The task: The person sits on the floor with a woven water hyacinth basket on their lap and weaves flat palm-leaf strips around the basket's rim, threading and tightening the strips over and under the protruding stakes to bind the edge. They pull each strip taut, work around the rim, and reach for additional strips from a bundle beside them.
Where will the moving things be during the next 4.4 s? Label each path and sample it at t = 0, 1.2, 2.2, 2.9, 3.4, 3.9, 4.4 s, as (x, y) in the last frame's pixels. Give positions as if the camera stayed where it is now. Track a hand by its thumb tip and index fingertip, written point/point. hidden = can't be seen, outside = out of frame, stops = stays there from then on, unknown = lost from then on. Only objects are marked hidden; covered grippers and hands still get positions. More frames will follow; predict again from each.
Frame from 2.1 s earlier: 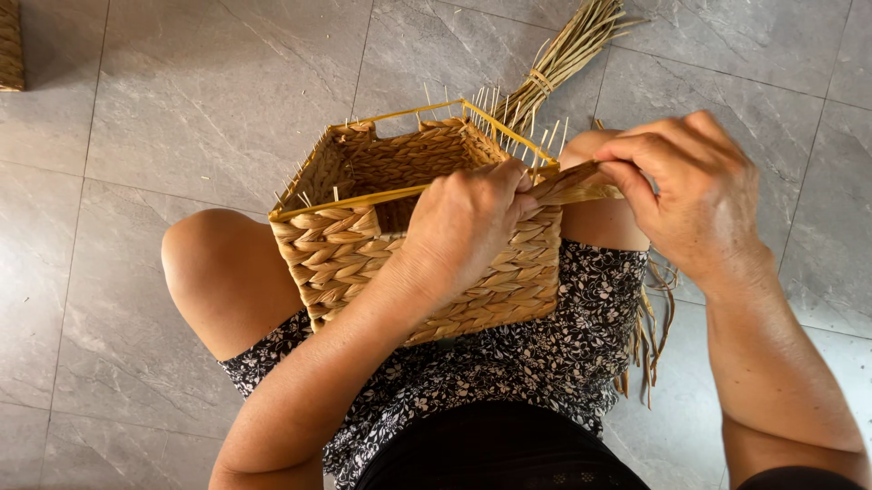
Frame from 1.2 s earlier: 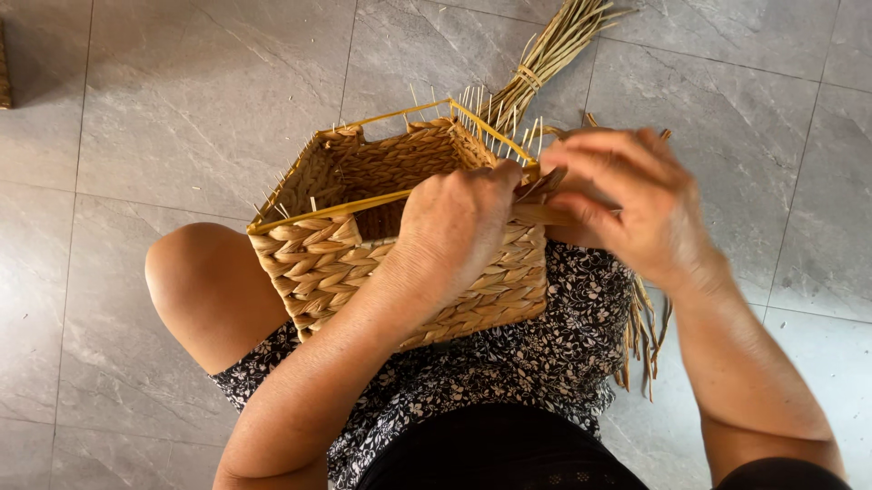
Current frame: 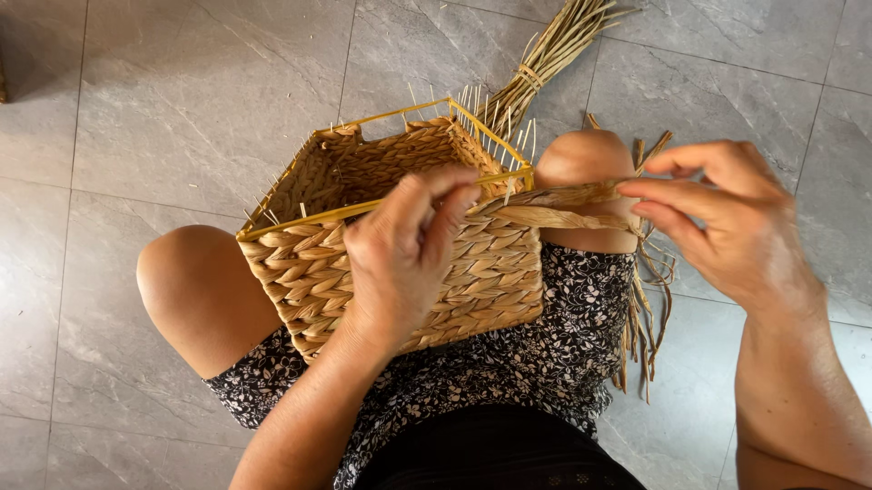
short narrow palm-leaf strip: (559, 218) (614, 171) (550, 205) (660, 149) (640, 185) (577, 174) (543, 178)
long wide palm-leaf strip: (579, 195) (628, 186) hidden (585, 212) (585, 212) (575, 213) (556, 174)
left hand: (476, 182)/(468, 160) (524, 223)/(514, 210) (526, 227)/(507, 213) (490, 200)/(471, 142) (474, 192)/(497, 122) (490, 176)/(518, 121) (500, 177)/(530, 125)
right hand: (628, 216)/(621, 193) (629, 140)/(635, 120) (526, 176)/(538, 148) (659, 156)/(667, 149) (677, 189)/(675, 175) (583, 207)/(594, 190) (557, 171)/(559, 163)

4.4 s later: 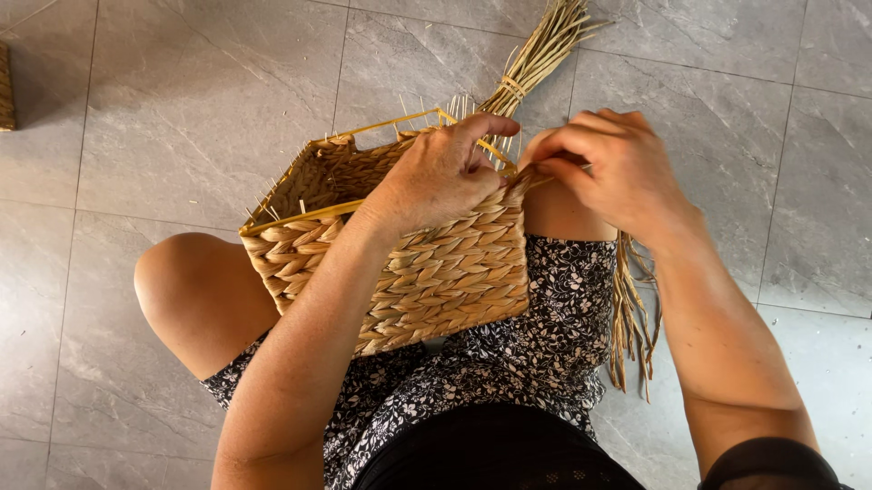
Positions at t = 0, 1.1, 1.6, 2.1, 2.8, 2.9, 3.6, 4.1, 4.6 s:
woven water hyacinth basket: (391, 238) (437, 235) (429, 217) (440, 220) (447, 206) (449, 206) (453, 203) stops
short narrow palm-leaf strip: (529, 177) (467, 200) (380, 182) (378, 253) (374, 254) (355, 247) (369, 265) (378, 268) (356, 197)
long wide palm-leaf strip: (542, 174) (442, 157) (409, 143) (416, 201) (443, 209) (448, 201) (462, 192) (495, 221) (517, 218)
left hand: (487, 176)/(513, 127) (344, 210)/(344, 170) (281, 206)/(286, 177) (293, 229)/(297, 206) (321, 238)/(312, 234) (318, 239)/(309, 236) (332, 231)/(330, 223) (323, 227)/(327, 226) (339, 219)/(330, 221)
right hand: (542, 170)/(544, 163) (587, 144)/(593, 133) (561, 157)/(576, 150) (570, 216)/(589, 209) (405, 255)/(390, 249) (374, 244)/(359, 237) (370, 232)/(366, 214) (389, 248)/(401, 233) (365, 215)/(357, 203)

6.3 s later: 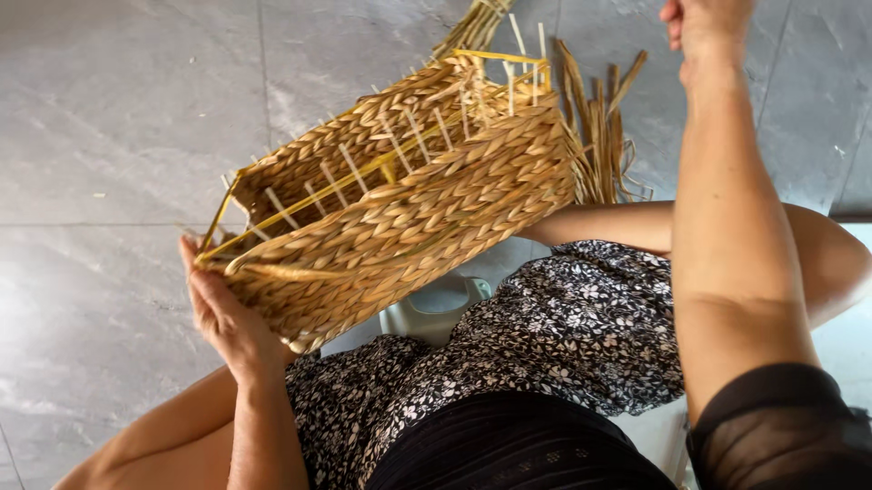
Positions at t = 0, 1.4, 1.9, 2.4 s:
woven water hyacinth basket: (388, 204) (384, 207) (409, 196) (409, 196)
long wide palm-leaf strip: (368, 263) (383, 271) (473, 208) (372, 219)
tapered palm-leaf strip: hidden (592, 24) (452, 132) (551, 155)
left hand: (190, 278)/(183, 240) (184, 295)/(177, 261) (378, 246)/(324, 200) (372, 244)/(374, 238)
right hand: outside (586, 22)/(584, 23) (499, 131)/(486, 114) (412, 248)/(395, 226)

